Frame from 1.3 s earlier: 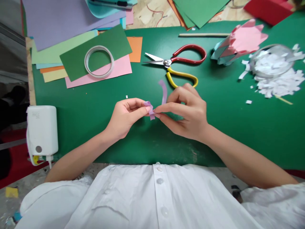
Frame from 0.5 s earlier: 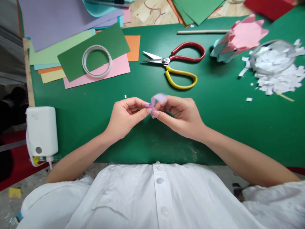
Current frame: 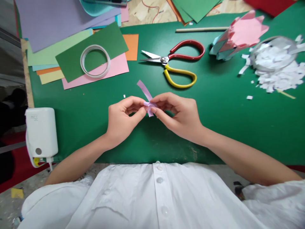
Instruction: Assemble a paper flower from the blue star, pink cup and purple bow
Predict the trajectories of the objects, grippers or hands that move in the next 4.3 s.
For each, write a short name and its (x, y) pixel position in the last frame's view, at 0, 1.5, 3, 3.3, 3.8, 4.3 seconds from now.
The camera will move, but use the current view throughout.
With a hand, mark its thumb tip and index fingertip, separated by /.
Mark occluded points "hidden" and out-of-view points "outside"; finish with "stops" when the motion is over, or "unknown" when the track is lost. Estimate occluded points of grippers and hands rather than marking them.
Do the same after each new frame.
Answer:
left hand: (148, 108)/(148, 106) (149, 112)/(154, 112) (146, 109)/(147, 108) (146, 109)/(147, 107) (152, 111)/(149, 111) (149, 108)/(147, 107)
right hand: (152, 110)/(151, 105) (153, 113)/(153, 117) (155, 106)/(155, 111) (157, 105)/(159, 112) (151, 115)/(160, 118) (152, 109)/(158, 110)

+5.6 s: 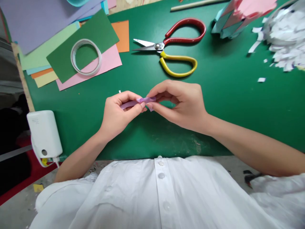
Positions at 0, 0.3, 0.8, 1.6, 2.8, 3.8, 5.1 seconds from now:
right hand: (147, 105)/(149, 104) (147, 103)/(150, 106) (152, 103)/(149, 108) (149, 104)/(153, 106) (148, 106)/(147, 108) (149, 103)/(150, 107) (150, 98)/(153, 103)

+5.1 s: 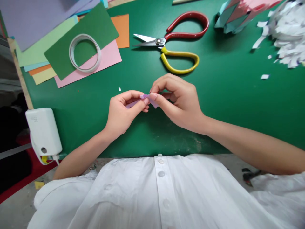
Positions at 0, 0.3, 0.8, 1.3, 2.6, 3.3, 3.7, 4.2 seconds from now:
left hand: (150, 99)/(148, 100) (151, 99)/(147, 99) (152, 100)/(150, 99) (153, 99)/(149, 98) (151, 102)/(147, 98) (146, 103)/(147, 103) (157, 101)/(146, 101) (149, 103)/(147, 101)

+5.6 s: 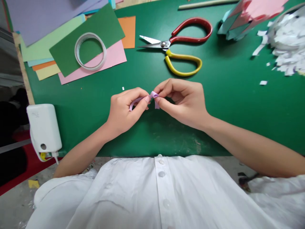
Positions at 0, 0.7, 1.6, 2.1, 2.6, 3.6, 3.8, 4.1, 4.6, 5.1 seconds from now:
left hand: (150, 97)/(150, 103) (147, 98)/(148, 104) (149, 99)/(152, 105) (149, 90)/(149, 99) (147, 103)/(151, 96) (156, 100)/(151, 97) (156, 98)/(151, 100) (154, 94)/(150, 96) (154, 93)/(150, 94) (159, 98)/(151, 97)
right hand: (154, 99)/(163, 104) (154, 100)/(163, 106) (153, 99)/(163, 109) (158, 101)/(166, 113) (151, 99)/(160, 103) (147, 104)/(157, 101) (147, 108)/(157, 101) (148, 104)/(157, 93) (147, 104)/(155, 96) (151, 96)/(158, 100)

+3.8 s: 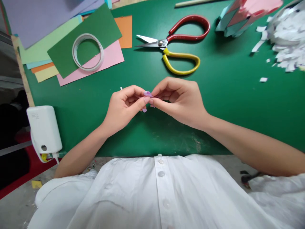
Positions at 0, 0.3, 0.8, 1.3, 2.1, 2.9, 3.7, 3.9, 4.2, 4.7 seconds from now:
left hand: (153, 98)/(149, 100) (151, 94)/(148, 96) (152, 93)/(148, 93) (157, 98)/(149, 97) stops
right hand: (144, 108)/(154, 101) (145, 104)/(154, 93) (144, 104)/(152, 96) (148, 96)/(155, 99) (150, 95)/(153, 98) (151, 94)/(156, 98) (148, 96)/(153, 99) (149, 97)/(154, 97) (147, 99)/(155, 101) (148, 97)/(154, 100)

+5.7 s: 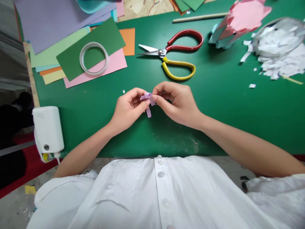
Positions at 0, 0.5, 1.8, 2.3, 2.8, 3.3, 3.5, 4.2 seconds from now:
white tape roll: (94, 59) (92, 60) (123, 72) (124, 74) (126, 76) (127, 79) (129, 79) (131, 82)
red and yellow scissors: (169, 53) (169, 53) (176, 69) (173, 76) (172, 77) (170, 80) (168, 83) (170, 84)
left hand: (156, 102)/(149, 100) (101, 77)/(99, 69) (130, 94)/(120, 56) (132, 93)/(125, 65) (133, 97)/(128, 67) (135, 99)/(131, 78) (136, 101)/(133, 77) (136, 104)/(136, 81)
right hand: (150, 99)/(154, 101) (155, 91)/(157, 94) (165, 78)/(175, 65) (156, 88)/(170, 68) (156, 89)/(171, 70) (158, 90)/(168, 75) (158, 91)/(167, 80) (158, 93)/(173, 82)

